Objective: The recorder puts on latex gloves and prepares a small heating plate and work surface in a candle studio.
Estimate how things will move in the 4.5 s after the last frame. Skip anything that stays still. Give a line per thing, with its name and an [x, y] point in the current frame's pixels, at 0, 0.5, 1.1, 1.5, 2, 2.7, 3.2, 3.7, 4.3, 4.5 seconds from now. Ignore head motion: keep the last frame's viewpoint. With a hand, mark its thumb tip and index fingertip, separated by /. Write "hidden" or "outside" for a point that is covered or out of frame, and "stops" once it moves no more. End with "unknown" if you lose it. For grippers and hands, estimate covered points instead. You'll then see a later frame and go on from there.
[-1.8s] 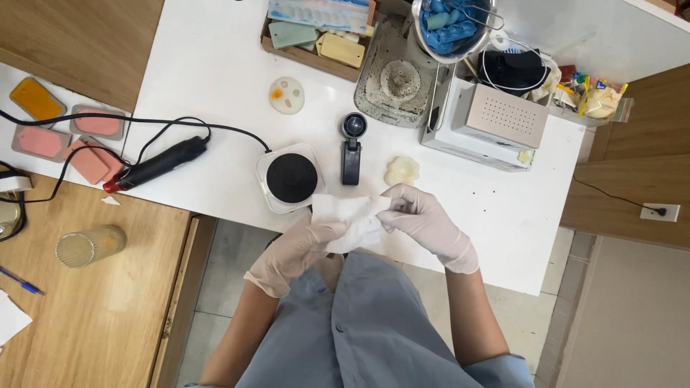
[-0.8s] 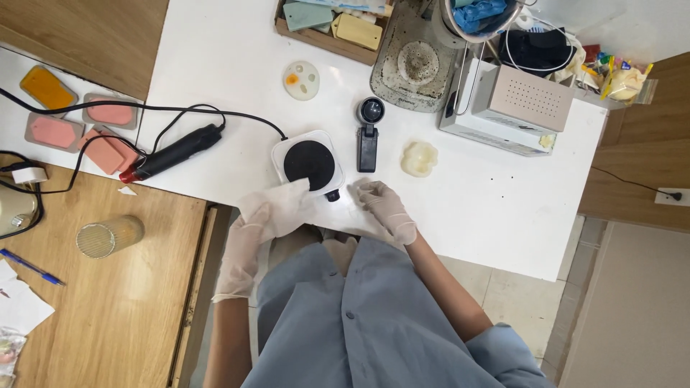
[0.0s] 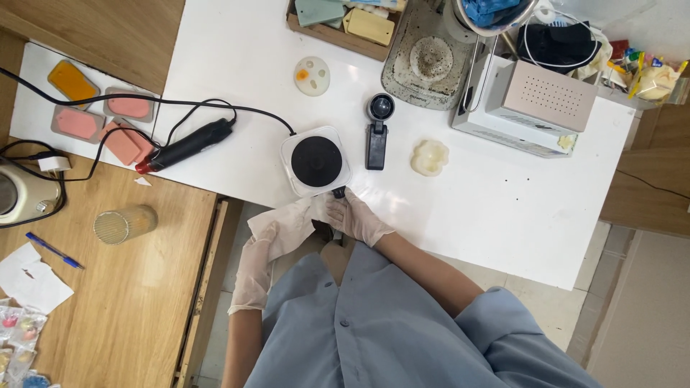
white paper tissue: [286, 224] [306, 212] [363, 201] [348, 207] [369, 217] [342, 207] [357, 209] [360, 211] [346, 208] [360, 185]
left hand: [272, 226]/[278, 224] [295, 209]/[299, 208] [269, 191]/[324, 172] [340, 196]/[353, 196] [361, 226]/[353, 188] [326, 186]/[347, 185] [356, 222]/[356, 197] [349, 209]/[365, 211] [341, 207]/[341, 187] [336, 205]/[299, 169]
right hand: [347, 188]/[331, 201] [367, 191]/[350, 203] [391, 213]/[378, 205] [375, 238]/[349, 234] [381, 230]/[387, 186] [366, 238]/[343, 229] [365, 206]/[367, 198] [365, 197]/[385, 186] [359, 191]/[358, 191] [380, 180]/[377, 180]

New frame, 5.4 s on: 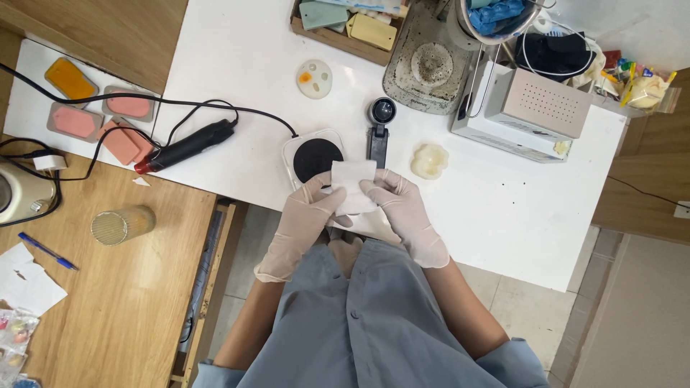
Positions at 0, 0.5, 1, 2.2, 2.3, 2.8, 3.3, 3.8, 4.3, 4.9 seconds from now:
white paper tissue: [353, 185] [357, 204] [344, 218] [336, 141] [327, 146] [315, 175] [306, 163] [332, 160] [332, 153] [336, 160]
left hand: [342, 192]/[345, 179] [332, 196]/[349, 194] [331, 228]/[329, 217] [302, 197]/[289, 175] stops
right hand: [365, 187]/[362, 180] [378, 202]/[366, 198] [349, 217]/[345, 208] [340, 172]/[327, 153] [337, 164]/[323, 145] [335, 193]/[314, 176] [325, 183]/[304, 166] [343, 186]/[327, 165] [342, 182]/[328, 157] [344, 187]/[333, 161]

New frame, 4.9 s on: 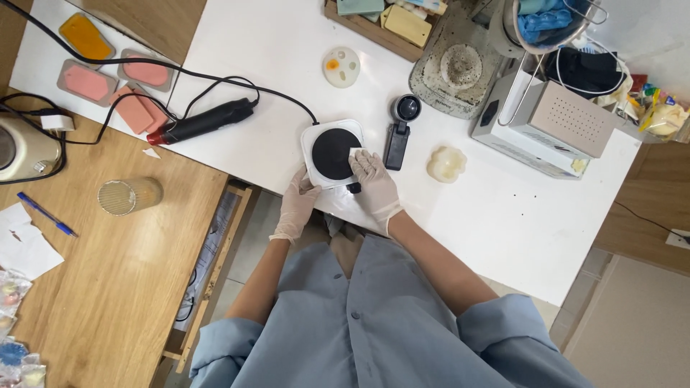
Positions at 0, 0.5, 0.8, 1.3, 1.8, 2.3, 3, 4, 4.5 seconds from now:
white paper tissue: [356, 154] [352, 143] [342, 175] [341, 133] [385, 193] [381, 192] [386, 200] [391, 201] [386, 196]
left hand: [319, 188]/[307, 165] [319, 188]/[306, 166] [318, 188]/[306, 165] [318, 189]/[306, 166] [327, 194]/[325, 196] [375, 189]/[376, 182] [373, 201]/[383, 195] [398, 210]/[401, 209] [380, 199]/[383, 197]
right hand: [361, 182]/[353, 155] [362, 170]/[350, 146] [347, 200]/[332, 182] [355, 153]/[338, 132] [395, 198]/[389, 187] [396, 193]/[393, 183] [399, 195]/[395, 184] [398, 203]/[396, 188] [393, 179]/[385, 176]

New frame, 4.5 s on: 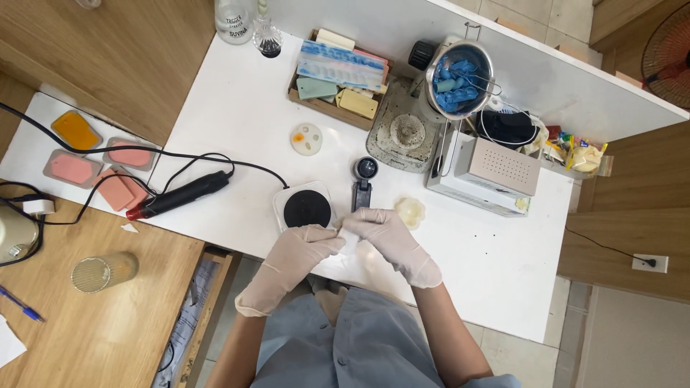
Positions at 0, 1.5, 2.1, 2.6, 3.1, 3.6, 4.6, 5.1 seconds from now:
white paper tissue: [344, 236] [348, 263] [360, 240] [345, 230] [344, 227] hidden hidden hidden
small white hot plate with black top: [306, 211] [306, 211] [306, 211] [302, 214] [305, 214] [306, 211] [320, 200] [334, 185]
left hand: [338, 239]/[342, 238] [349, 269]/[344, 264] [324, 250]/[329, 244] [318, 240]/[322, 237] [322, 239]/[322, 235] [321, 243]/[331, 245] [302, 232]/[295, 218] [315, 217]/[309, 202]
right hand: [348, 221]/[342, 220] [355, 264]/[351, 261] [362, 237]/[357, 235] [345, 227]/[346, 227] [346, 225]/[343, 222] [377, 219]/[381, 214] [350, 210]/[346, 212] [364, 192]/[358, 195]

